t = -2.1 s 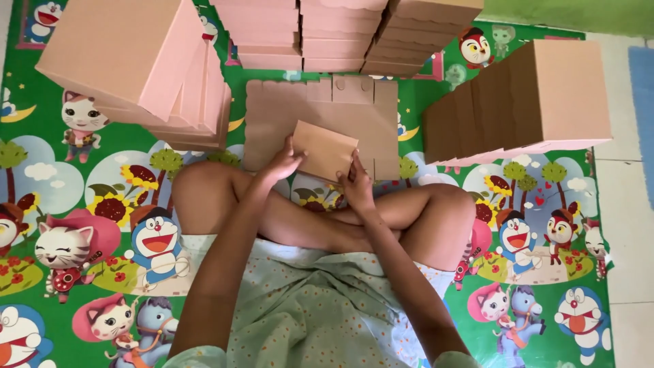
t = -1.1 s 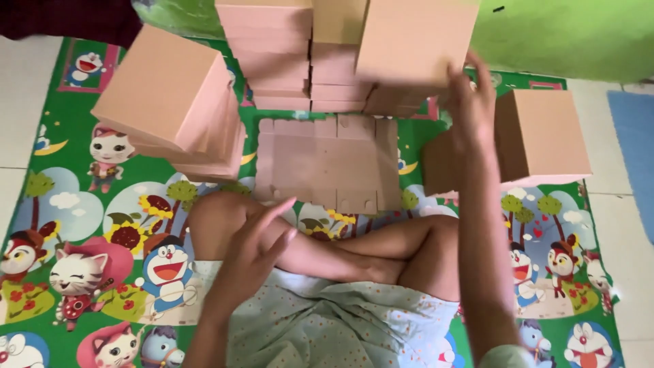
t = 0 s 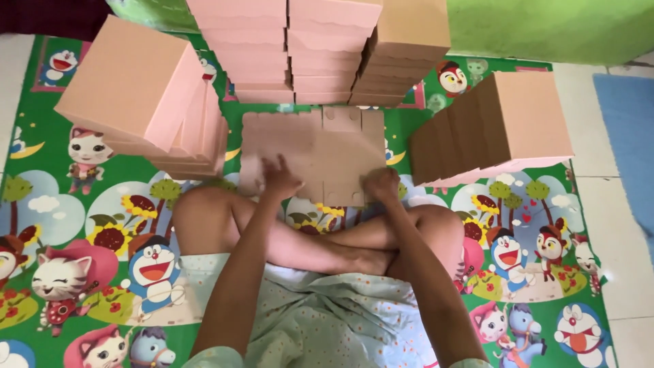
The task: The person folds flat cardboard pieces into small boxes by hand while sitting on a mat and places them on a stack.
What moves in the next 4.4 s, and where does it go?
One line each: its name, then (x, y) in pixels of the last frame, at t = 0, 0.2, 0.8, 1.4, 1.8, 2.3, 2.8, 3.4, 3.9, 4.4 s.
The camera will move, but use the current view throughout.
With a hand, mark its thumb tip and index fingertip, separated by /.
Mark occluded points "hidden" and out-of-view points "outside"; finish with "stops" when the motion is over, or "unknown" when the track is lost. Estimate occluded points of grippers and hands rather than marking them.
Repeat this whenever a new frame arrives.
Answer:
die-cut cardboard box blank: (313, 156) (309, 158) (301, 165) (299, 155) (304, 136) (317, 151) (319, 158) (317, 168) (324, 178) (328, 183)
left hand: (304, 181)/(280, 152) (302, 198)/(272, 168) (305, 204)/(271, 177) (302, 195)/(268, 167) (287, 159)/(271, 150) (284, 177)/(268, 158) (300, 183)/(276, 156) (307, 201)/(269, 158) (302, 210)/(303, 182) (303, 199)/(306, 163)
right hand: (364, 180)/(370, 176) (356, 178)/(383, 163) (342, 148)/(342, 134) (337, 174)/(360, 163) (346, 138)/(351, 134) (369, 168)/(366, 172) (330, 178)/(334, 162) (327, 201)/(322, 183) (326, 202)/(322, 194) (324, 191)/(323, 158)

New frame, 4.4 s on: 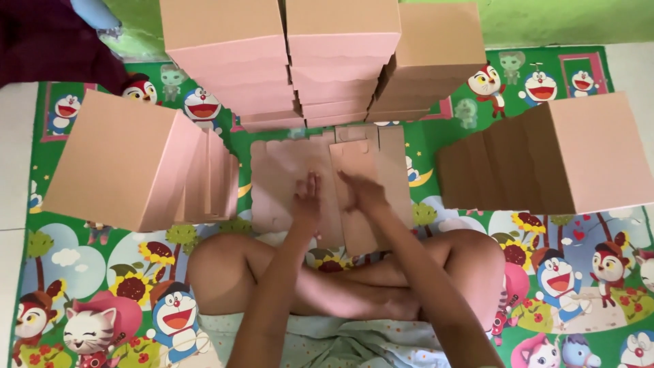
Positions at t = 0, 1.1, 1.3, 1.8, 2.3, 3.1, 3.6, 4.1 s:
die-cut cardboard box blank: (345, 198) (337, 172) (336, 181) (325, 171) (332, 174) (326, 168) (326, 173) (350, 167)
left hand: (320, 215)/(321, 177) (310, 179)/(299, 168) (302, 173)/(290, 151) (333, 173)/(319, 156) (313, 151)/(308, 131) (323, 208)/(316, 211) (309, 192)/(280, 170) (318, 191)/(311, 153)
right hand: (342, 205)/(339, 170) (372, 188)/(374, 175) (372, 193)/(373, 167) (340, 203)/(340, 161) (338, 207)/(328, 171) (341, 201)/(348, 166) (336, 200)/(349, 170) (390, 191)/(393, 161)

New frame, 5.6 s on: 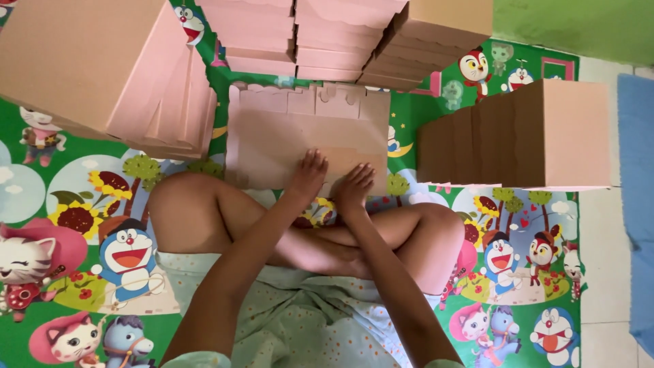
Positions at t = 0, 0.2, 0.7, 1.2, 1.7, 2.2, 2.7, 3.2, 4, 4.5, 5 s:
die-cut cardboard box blank: (312, 149) (311, 149) (309, 148) (315, 148) (319, 150) (319, 150) (319, 146) (322, 147) (325, 148) (328, 150) (332, 151)
left hand: (323, 173)/(328, 158) (322, 169)/(329, 158) (306, 179)/(315, 164) (303, 162)/(294, 135) (317, 153)/(289, 131) (281, 155)/(284, 140) (272, 149)/(268, 124) (246, 163)/(264, 135) (266, 153)/(269, 139) (267, 140)/(265, 145) (271, 160)/(272, 152)
right hand: (341, 186)/(360, 165) (333, 182)/(340, 160) (336, 192)/(334, 158) (313, 201)/(319, 158) (315, 204)/(315, 158) (320, 200)/(316, 161) (297, 181)/(284, 160) (289, 182)/(265, 159) (296, 199)/(271, 158) (277, 185)/(260, 167) (289, 207)/(269, 188)

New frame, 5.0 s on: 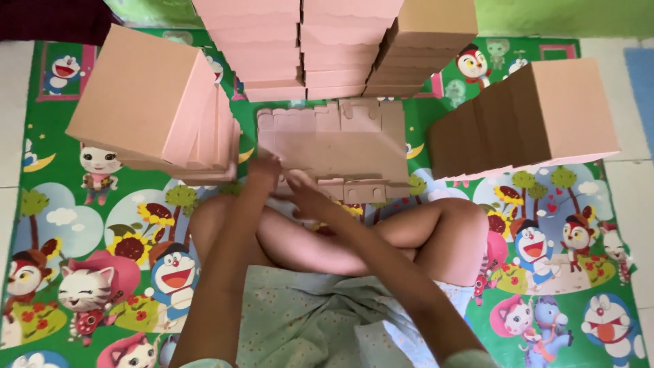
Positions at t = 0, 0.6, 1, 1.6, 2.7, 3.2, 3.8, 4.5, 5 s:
die-cut cardboard box blank: (332, 155) (333, 153) (332, 152) (330, 183) (334, 172) (332, 175) (336, 172) (331, 178) (328, 181)
left hand: (278, 173)/(278, 165) (284, 170)/(281, 157) (284, 187)/(275, 176) (352, 176)/(354, 165) (356, 201)/(367, 172) (353, 199)/(364, 174) (366, 182)/(365, 166) (322, 161)/(318, 134) (316, 161)/(313, 138)
right hand: (295, 209)/(275, 194) (390, 195)/(401, 176) (391, 211)/(402, 183) (398, 187)/(397, 142) (396, 175)/(393, 154) (385, 175)/(387, 151) (377, 175)/(370, 147) (371, 180)/(351, 157) (374, 193)/(349, 156)

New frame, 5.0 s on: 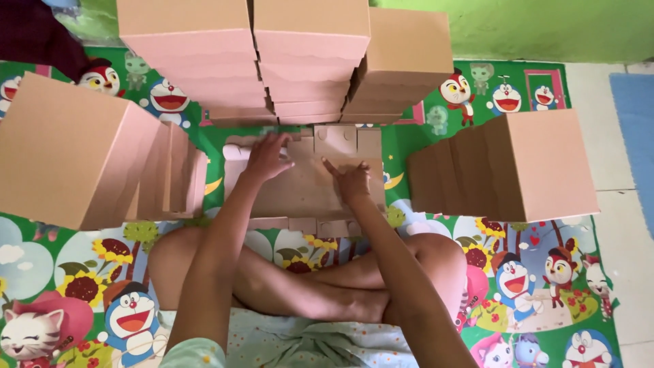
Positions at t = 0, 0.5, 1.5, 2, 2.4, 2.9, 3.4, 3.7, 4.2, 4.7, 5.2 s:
die-cut cardboard box blank: (305, 185) (307, 179) (318, 184) (321, 182) (324, 181) (330, 182) (304, 182) (296, 197) (292, 211) (282, 237) (282, 233)
left hand: (292, 165)/(290, 142) (296, 197)/(297, 165) (307, 210)/(300, 187) (256, 165)/(244, 141) (269, 200)/(262, 166) (268, 185)/(267, 173) (360, 182)/(365, 179) (367, 206)/(368, 206) (314, 240)/(304, 236) (314, 262)/(306, 255) (319, 264)/(301, 234)
right hand: (351, 197)/(326, 161) (341, 180)/(324, 151) (297, 187)/(280, 156) (288, 171)/(263, 158) (291, 169)/(267, 158) (266, 179)/(253, 156) (339, 213)/(348, 218) (340, 226)/(341, 239) (348, 240)/(354, 242) (315, 261)/(316, 259) (311, 267)/(311, 268)

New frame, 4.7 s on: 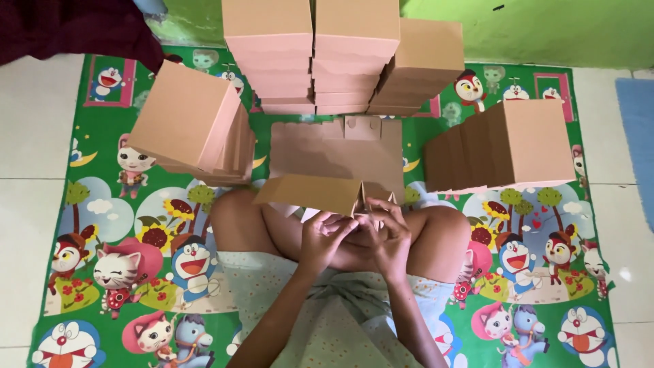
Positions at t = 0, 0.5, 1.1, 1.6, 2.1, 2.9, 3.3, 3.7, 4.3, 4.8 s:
die-cut cardboard box blank: (327, 196) (328, 192) (353, 162) (328, 161) (325, 157) (327, 158) (326, 157) (321, 153) (323, 155) (324, 159)
left hand: (356, 223)/(348, 217) (360, 226)/(342, 199) (339, 218)/(346, 222) (357, 227)/(351, 219) (345, 214)/(341, 213) (351, 210)/(349, 204) (353, 207)/(346, 199) (352, 198)/(349, 187) (342, 196)/(352, 181) (353, 182)/(359, 179)
right hand: (360, 218)/(361, 215) (357, 223)/(358, 222) (423, 200)/(415, 186) (367, 198)/(377, 193) (371, 198)/(375, 197) (352, 203)/(357, 203) (352, 201)/(356, 201) (351, 198)/(353, 194) (349, 197)/(356, 194) (354, 193)/(358, 197)

